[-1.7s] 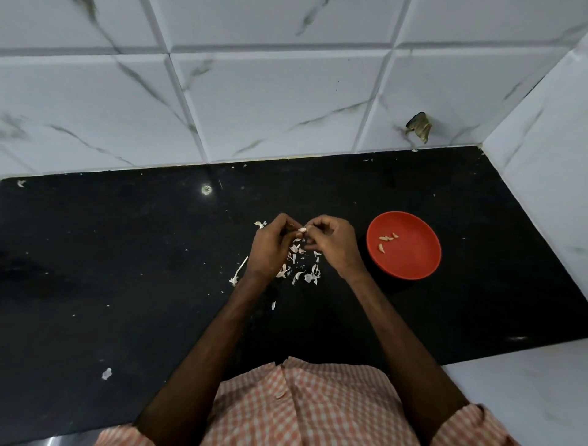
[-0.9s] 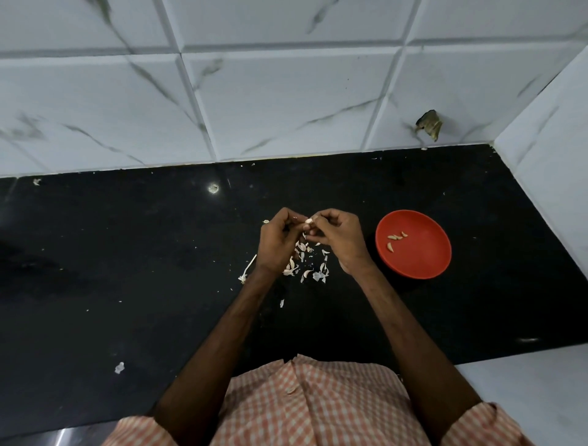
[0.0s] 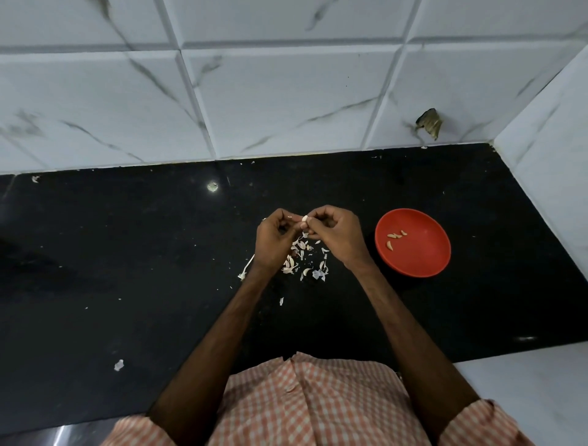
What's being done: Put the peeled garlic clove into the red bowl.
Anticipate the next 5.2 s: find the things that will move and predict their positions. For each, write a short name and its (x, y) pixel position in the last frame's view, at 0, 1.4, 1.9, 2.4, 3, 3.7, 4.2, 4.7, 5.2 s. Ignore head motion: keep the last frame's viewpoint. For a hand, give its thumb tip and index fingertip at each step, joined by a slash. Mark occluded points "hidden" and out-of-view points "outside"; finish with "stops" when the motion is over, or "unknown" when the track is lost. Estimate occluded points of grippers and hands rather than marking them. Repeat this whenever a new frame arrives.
left hand: (303, 225)/(299, 223) (311, 226)/(304, 220) (304, 224)/(302, 225) (306, 224)/(304, 220) (305, 223)/(306, 218) (305, 221)/(304, 217) (307, 219)/(303, 219) (304, 226)/(306, 224) (306, 220)/(309, 215)

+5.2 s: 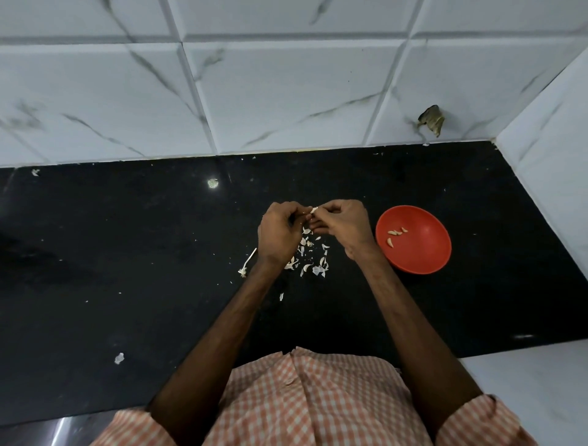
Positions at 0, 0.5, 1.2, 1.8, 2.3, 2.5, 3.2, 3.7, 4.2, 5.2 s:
small pale garlic clove: (314, 211) (313, 209) (312, 206) (312, 208) (311, 211) (311, 214) (306, 206) (297, 202) (305, 205) (302, 211)
left hand: (307, 215)/(310, 211) (307, 216)/(309, 214) (308, 213)/(306, 211) (307, 217)/(305, 213) (306, 217)/(304, 214) (307, 220)/(307, 217) (303, 214)/(309, 213) (294, 206)/(304, 210) (303, 209)/(302, 221) (293, 205)/(300, 217)
right hand: (316, 213)/(313, 213) (315, 211)/(314, 211) (313, 209)/(312, 207) (315, 213)/(312, 211) (317, 212)/(315, 212) (316, 214)/(315, 216) (312, 213)/(309, 218) (311, 221)/(308, 225) (310, 208)/(309, 206) (309, 213)/(307, 207)

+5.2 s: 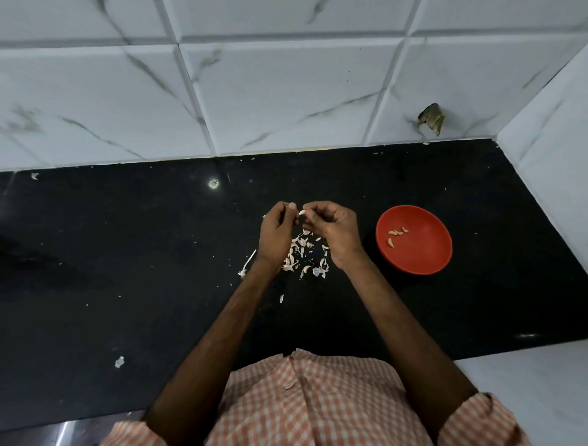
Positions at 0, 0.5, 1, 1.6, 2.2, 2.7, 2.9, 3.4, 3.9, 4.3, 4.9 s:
small pale garlic clove: (301, 212) (309, 211) (309, 212) (307, 207) (314, 211) (308, 205) (309, 205) (316, 214) (313, 210) (307, 204) (312, 209)
left hand: (292, 207)/(299, 219) (302, 217)/(305, 220) (306, 217)/(307, 215) (306, 216)/(306, 214) (312, 217)/(313, 218) (305, 212)/(307, 212) (304, 212)/(307, 213) (315, 219)/(313, 219) (313, 214)/(312, 217) (305, 210)/(308, 213) (308, 216)/(309, 216)
right hand: (308, 215)/(305, 208) (312, 215)/(314, 206) (314, 216)/(315, 211) (315, 214)/(315, 209) (321, 211)/(319, 199) (329, 204)/(328, 189) (320, 208)/(317, 202) (317, 217)/(322, 212) (314, 217)/(320, 213) (317, 217)/(319, 217) (317, 211)/(319, 209)

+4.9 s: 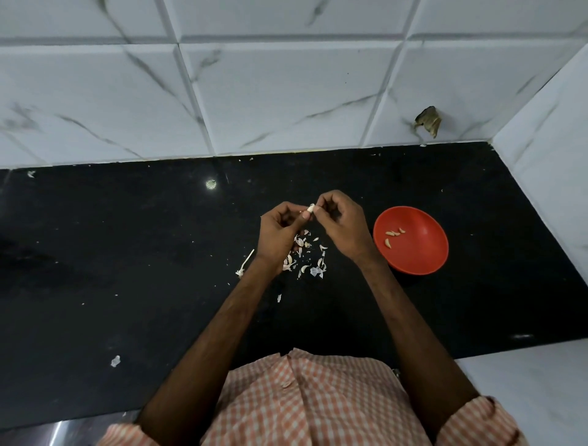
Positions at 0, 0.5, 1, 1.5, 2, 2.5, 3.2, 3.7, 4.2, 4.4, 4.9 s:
small pale garlic clove: (311, 209) (312, 206) (304, 199) (303, 202) (311, 204) (310, 203) (306, 204) (300, 202) (299, 206) (294, 209) (291, 207)
left hand: (307, 215)/(308, 215) (309, 213)/(309, 213) (302, 207)/(308, 209) (302, 211)/(299, 204) (306, 210)/(304, 207) (306, 209)/(304, 206) (303, 207)/(312, 218) (297, 205)/(306, 214) (295, 205)/(299, 206) (290, 205)/(298, 206) (287, 208)/(295, 202)
right hand: (316, 210)/(317, 209) (310, 211)/(318, 210) (307, 216)/(312, 215) (318, 206)/(316, 202) (313, 205)/(311, 203) (314, 205)/(311, 203) (313, 205)/(308, 203) (305, 205)/(305, 203) (302, 207)/(301, 208) (304, 208)/(302, 208) (298, 213)/(297, 210)

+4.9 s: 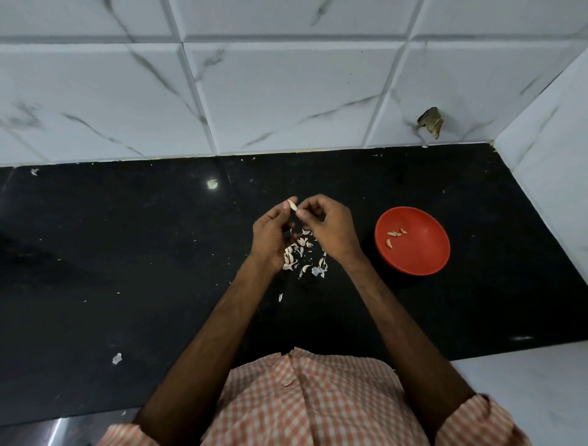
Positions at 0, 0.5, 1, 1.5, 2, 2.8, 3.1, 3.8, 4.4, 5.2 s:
small pale garlic clove: (293, 206) (304, 206) (301, 209) (305, 213) (308, 210) (306, 215) (306, 215) (306, 206) (304, 212) (298, 202)
left hand: (289, 207)/(298, 202) (301, 212)/(303, 207) (303, 213)/(296, 210) (303, 217)/(298, 213) (300, 214)/(301, 210) (307, 218)/(302, 220) (309, 215)/(303, 220) (300, 210)/(301, 208) (300, 216)/(302, 213) (296, 205)/(304, 208)
right hand: (300, 212)/(299, 209) (306, 213)/(301, 214) (312, 209)/(306, 207) (312, 213)/(308, 209) (316, 213)/(312, 205) (311, 212)/(306, 208) (309, 211)/(305, 207) (310, 211)/(309, 211) stops

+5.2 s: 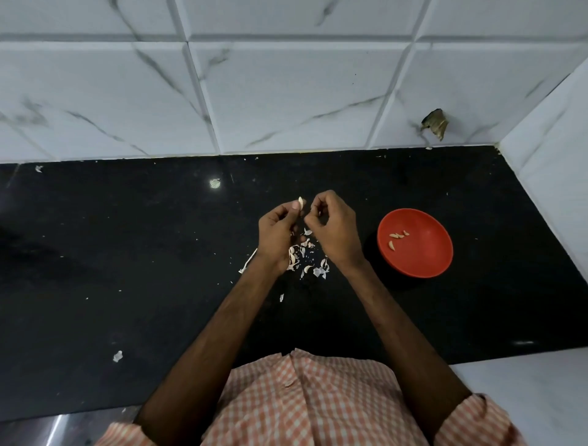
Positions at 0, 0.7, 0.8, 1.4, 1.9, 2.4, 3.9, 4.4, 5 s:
small pale garlic clove: (300, 202) (309, 215) (310, 214) (308, 208) (308, 209) (311, 211) (308, 211) (308, 213) (294, 213)
left hand: (298, 206)/(306, 208) (306, 217)/(309, 218) (306, 218)/(310, 221) (305, 215)/(308, 218) (305, 215)/(308, 218) (307, 215)/(307, 218) (304, 209)/(312, 212) (304, 212)/(315, 212) (291, 213)/(303, 208)

